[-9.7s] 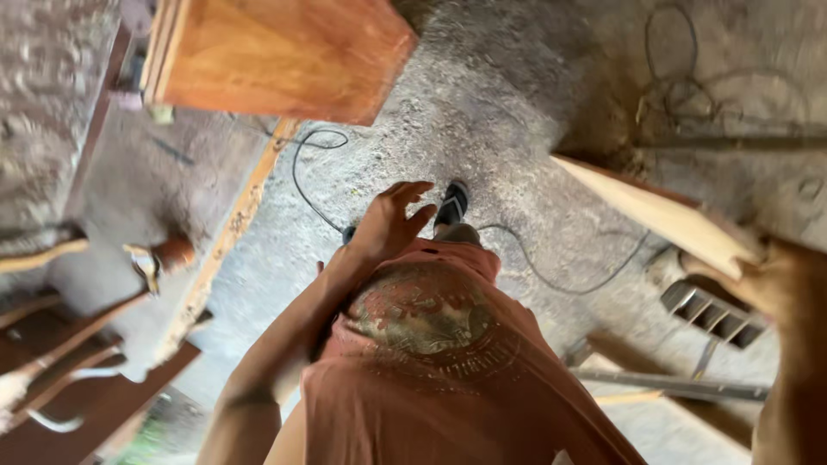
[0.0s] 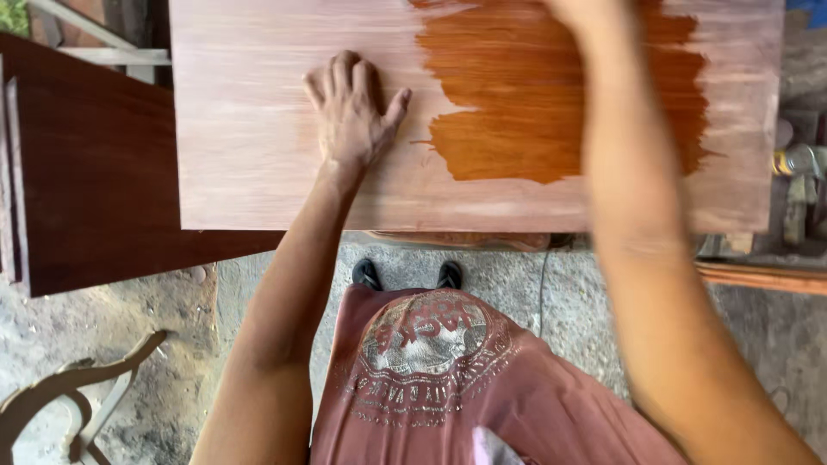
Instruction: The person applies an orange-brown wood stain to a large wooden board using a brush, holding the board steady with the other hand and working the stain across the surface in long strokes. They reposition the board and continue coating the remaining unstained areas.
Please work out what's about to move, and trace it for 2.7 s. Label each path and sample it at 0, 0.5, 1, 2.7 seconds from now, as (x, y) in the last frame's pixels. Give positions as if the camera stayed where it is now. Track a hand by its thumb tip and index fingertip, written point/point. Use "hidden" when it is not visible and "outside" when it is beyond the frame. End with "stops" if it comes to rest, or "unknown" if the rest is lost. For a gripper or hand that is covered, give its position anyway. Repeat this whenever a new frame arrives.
left hand: (408, 92)/(367, 69) (402, 92)/(362, 69) (397, 94)/(358, 71) (334, 152)/(300, 117)

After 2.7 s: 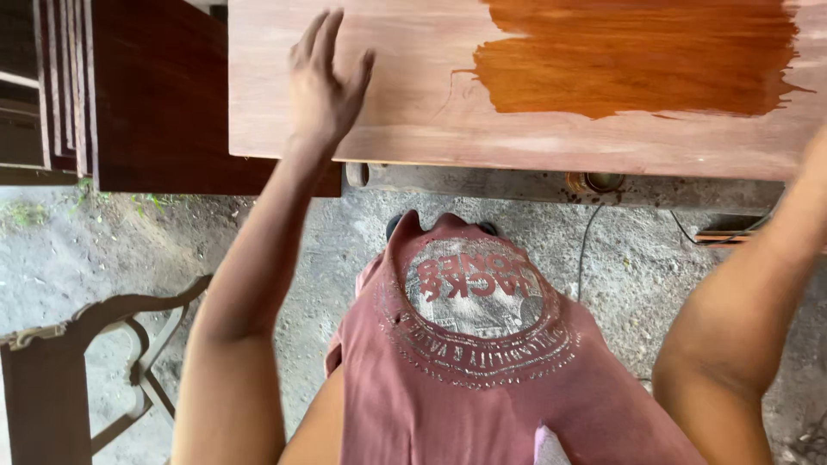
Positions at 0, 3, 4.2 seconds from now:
yellow-handled paintbrush: hidden (524, 134) (693, 171)

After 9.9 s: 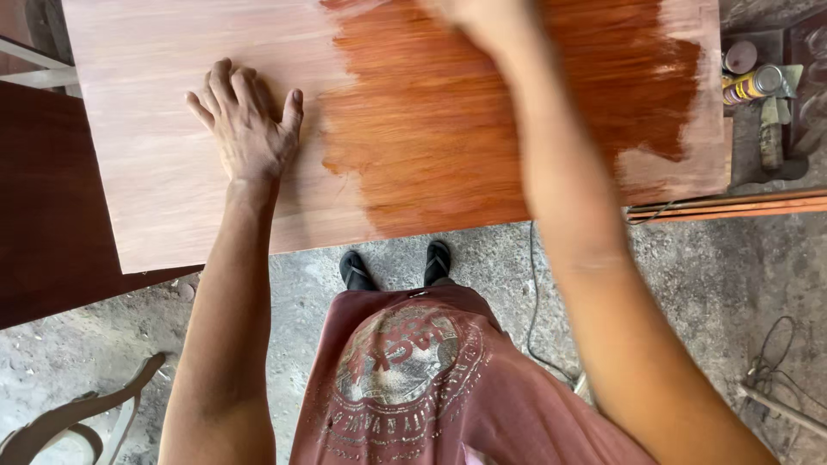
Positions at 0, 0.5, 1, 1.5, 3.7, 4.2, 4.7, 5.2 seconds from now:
yellow-handled paintbrush: hidden hidden (676, 28) (628, 218) (542, 193) (550, 205) (620, 220) (596, 150)
left hand: (298, 88)/(251, 75) (297, 90)/(247, 74) (285, 90)/(240, 73) (397, 231)/(380, 159) unknown

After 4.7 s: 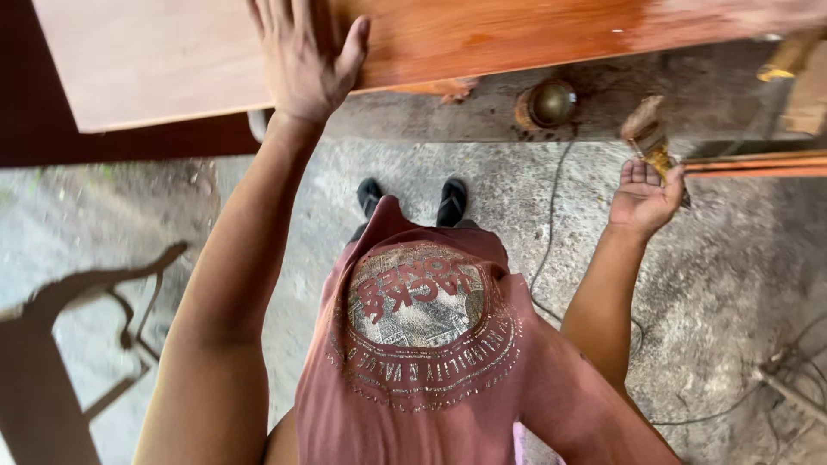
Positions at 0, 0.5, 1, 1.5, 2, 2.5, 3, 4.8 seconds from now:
yellow-handled paintbrush: (654, 147) (614, 6) (284, 78) (199, 61) (209, 130) (140, 126) (94, 119) hidden
right hand: (689, 164)/(675, 153) (606, 32)/(611, 25) (268, 76)/(273, 72) (223, 62)/(223, 59) (228, 130)/(227, 129) (155, 131)/(151, 124) (89, 110)/(92, 101) unknown

